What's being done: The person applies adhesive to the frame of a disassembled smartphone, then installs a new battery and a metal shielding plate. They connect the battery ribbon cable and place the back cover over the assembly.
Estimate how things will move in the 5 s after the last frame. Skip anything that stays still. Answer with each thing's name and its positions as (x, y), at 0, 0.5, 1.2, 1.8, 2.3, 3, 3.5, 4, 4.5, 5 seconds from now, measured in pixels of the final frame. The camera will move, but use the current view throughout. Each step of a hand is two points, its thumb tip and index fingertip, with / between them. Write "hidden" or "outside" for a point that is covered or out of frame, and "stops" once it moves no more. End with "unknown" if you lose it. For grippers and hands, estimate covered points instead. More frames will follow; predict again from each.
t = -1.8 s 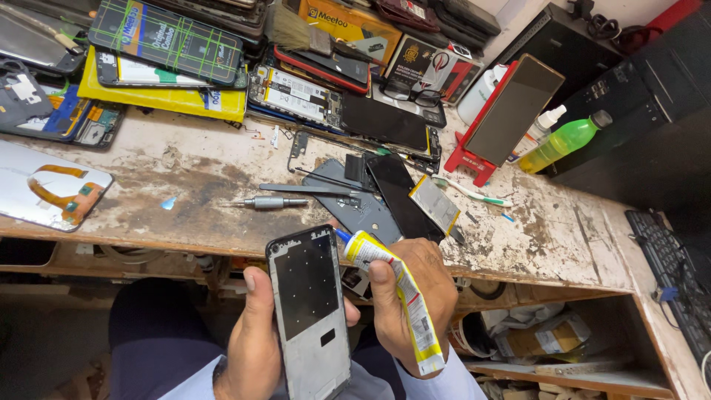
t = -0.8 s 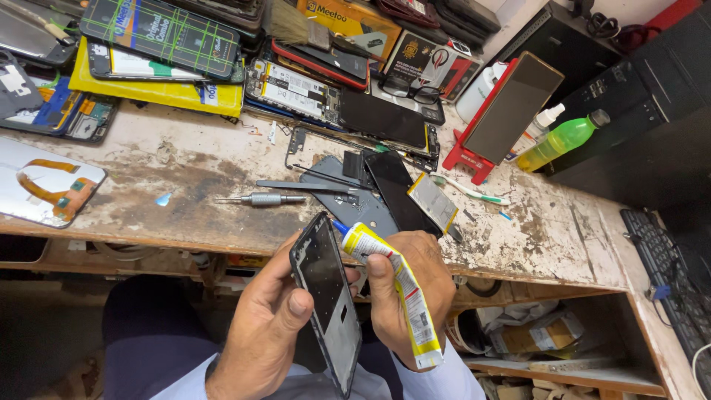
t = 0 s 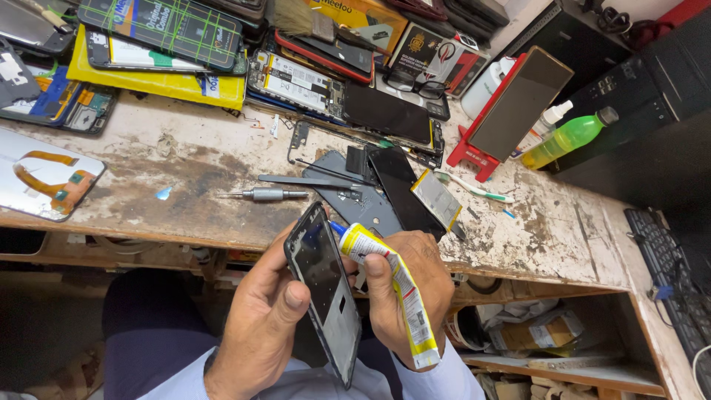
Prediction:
smartphone frame: (323, 292) (317, 286) (307, 279) (298, 269) (295, 265) (282, 256) (280, 258) (274, 253) (265, 246) (256, 241)
yellow and white glue tube: (402, 283) (398, 286) (391, 289) (385, 292) (384, 294) (384, 301) (383, 302) (383, 303) (383, 306) (381, 309)
left hand: (293, 290)/(324, 226) (287, 282)/(319, 224) (272, 270)/(300, 210) (262, 259)/(295, 210) (258, 251)/(291, 207) (238, 243)/(278, 200) (237, 245)/(278, 202) (231, 239)/(274, 197) (217, 232)/(261, 190) (207, 227)/(254, 187)
right hand: (370, 248)/(364, 251) (364, 251)/(370, 256) (360, 257)/(364, 259) (354, 261)/(360, 263) (353, 263)/(357, 267) (355, 271)/(358, 272) (353, 272)/(357, 272) (353, 274)/(356, 274) (353, 277)/(357, 279) (352, 280)/(358, 282)

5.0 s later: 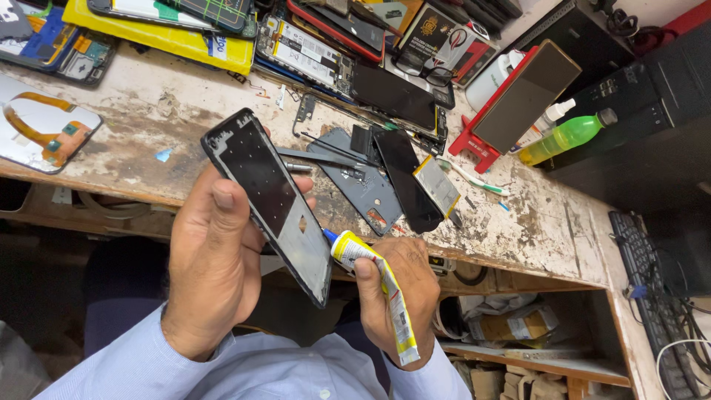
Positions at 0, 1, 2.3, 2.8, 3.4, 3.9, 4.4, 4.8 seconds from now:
smartphone frame: (269, 206) (262, 202) (264, 266) (306, 269) (309, 270) (263, 255) (184, 236) (184, 214)
yellow and white glue tube: (388, 286) (392, 296) (455, 265) (455, 251) (459, 245) (421, 127) outside outside
left hand: (223, 184)/(268, 150) (211, 184)/(259, 141) (181, 206)/(290, 175) (250, 228)/(341, 211) (265, 245)/(338, 219) (203, 219)/(284, 196) (98, 196)/(213, 178) (84, 175)/(198, 156)
right hand: (360, 254)/(365, 257) (363, 261)/(367, 263) (413, 250)/(400, 235) (405, 250)/(397, 231) (405, 246)/(394, 234) (353, 148)/(365, 127) (296, 127)/(331, 70) (420, 161)/(426, 141)

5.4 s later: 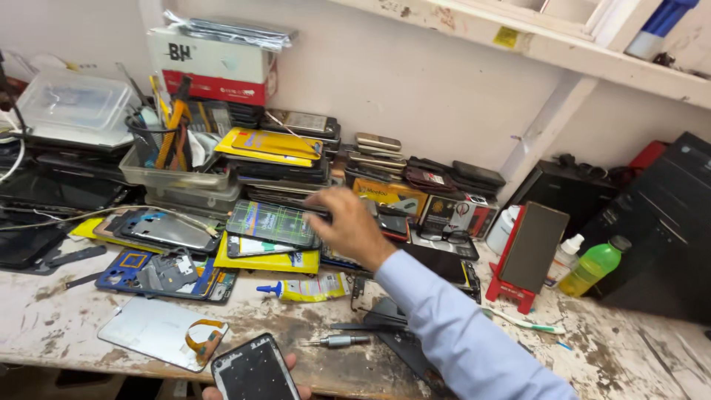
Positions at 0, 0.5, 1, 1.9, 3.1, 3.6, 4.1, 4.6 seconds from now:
smartphone frame: (256, 373) (249, 382) outside (295, 390) outside outside outside (343, 363)
yellow-backed display panel with ribbon cable: (278, 144) (279, 156) (272, 180) outside outside outside outside (398, 361)
left hand: (202, 384)/(264, 339) (218, 355)/(268, 346) outside/(252, 362) outside/(338, 342) outside/(380, 384) outside/(379, 390) outside/(371, 376) (390, 397)/(366, 327)
right hand: (306, 219)/(310, 206) (296, 170)/(312, 137) (287, 201)/(305, 161) outside/(401, 392) (400, 382)/(396, 365) (395, 390)/(396, 372) (419, 321)/(418, 300) outside/(400, 348)

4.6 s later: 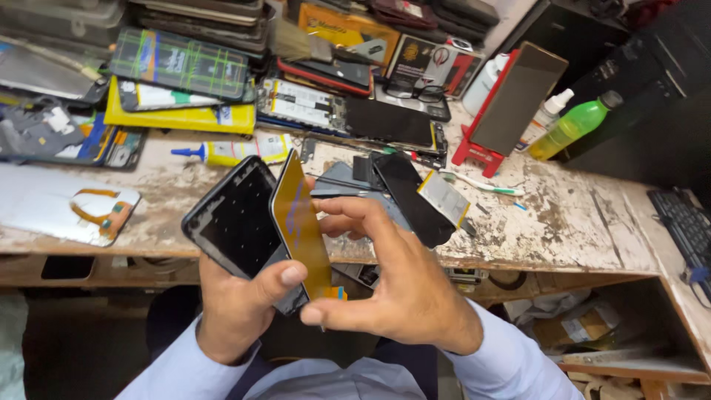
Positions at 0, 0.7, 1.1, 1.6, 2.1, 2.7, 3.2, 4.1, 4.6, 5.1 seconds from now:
smartphone frame: (239, 228) (282, 281) (285, 263) (272, 257) (286, 265) (293, 262) (296, 271) (299, 270) (295, 265) (284, 262)
yellow-backed display panel with ribbon cable: (302, 233) (323, 293) (317, 317) (316, 308) (327, 316) (338, 311) (339, 322) (343, 324) (343, 322) (328, 329)
small blue film strip: hidden hidden hidden hidden (338, 235) (343, 237) (348, 241) (350, 247) (347, 285) hidden
left hand: (300, 268)/(282, 179) (285, 248)/(315, 231) (291, 266)/(332, 246) (280, 261)/(325, 235) (294, 277)/(345, 252) (306, 286)/(350, 251) (309, 288)/(353, 260) (313, 292)/(354, 262) (310, 284)/(340, 251) (290, 288)/(345, 255)
right hand: (314, 314)/(328, 205) (349, 281)/(337, 285) (329, 333)/(325, 340) (349, 257)/(351, 241) (359, 244)/(366, 229) (363, 248)/(373, 239) (367, 251)/(377, 240) (369, 257)/(381, 253) (367, 287)/(380, 284) (428, 204)/(431, 191)

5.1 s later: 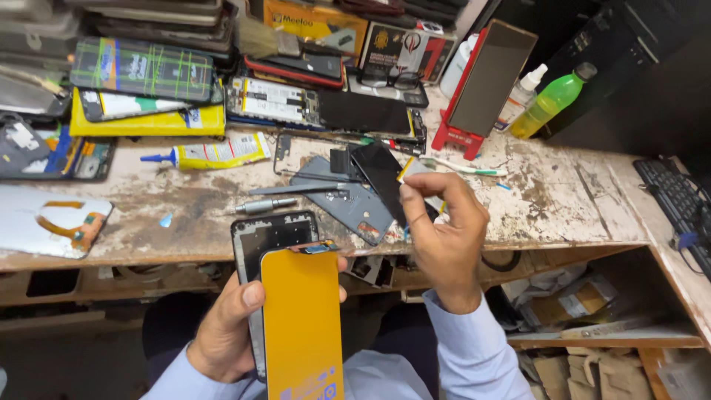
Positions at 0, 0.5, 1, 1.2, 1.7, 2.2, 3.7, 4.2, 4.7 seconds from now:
smartphone frame: (252, 261) (257, 262) (249, 254) (248, 252) (248, 249) (248, 249) (189, 223) (182, 223) (230, 235)
yellow-backed display panel with ribbon cable: (302, 327) (296, 337) (297, 328) (298, 326) (292, 325) (292, 326) (274, 283) (287, 256) (353, 254)
left hand: (254, 288)/(321, 249) (251, 300)/(331, 266) (248, 283)/(319, 255) (248, 281)/(314, 252) (244, 275)/(311, 249) (246, 276)/(309, 252) (201, 257)/(264, 188) (214, 249)/(246, 175) (283, 284)/(288, 185)
right hand: (401, 189)/(403, 176) (340, 291)/(311, 254) (347, 266)/(307, 248) (344, 262)/(305, 246) (325, 275)/(302, 243) (312, 260)/(301, 243) (351, 331)/(345, 262) (341, 353)/(382, 239) (376, 315)/(400, 204)

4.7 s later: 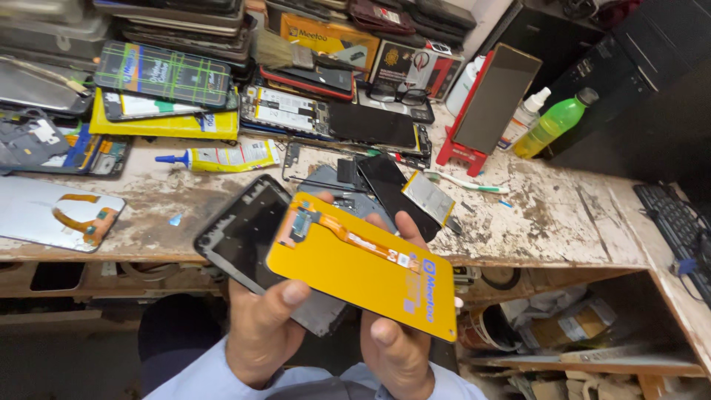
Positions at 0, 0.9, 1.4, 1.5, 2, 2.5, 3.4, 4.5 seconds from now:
smartphone frame: (250, 239) (264, 259) (285, 259) (294, 259) (307, 264) (298, 261) (297, 258) (327, 282)
yellow-backed display panel with ribbon cable: (362, 264) (393, 270) (388, 271) (386, 270) (334, 259) (315, 259) (305, 259) hidden
left hand: (298, 287)/(305, 196) (207, 247)/(286, 207) (248, 276)/(282, 199) (270, 287)/(287, 197) (319, 312)/(298, 213) (307, 311)/(295, 214) (316, 290)/(297, 210) (307, 252)/(315, 236)
right hand: (383, 323)/(408, 221) (383, 326)/(410, 238) (377, 320)/(401, 246) (374, 319)/(398, 244) (331, 318)/(346, 240) (315, 324)/(323, 251) (309, 313)/(310, 247) (358, 259)/(355, 241)

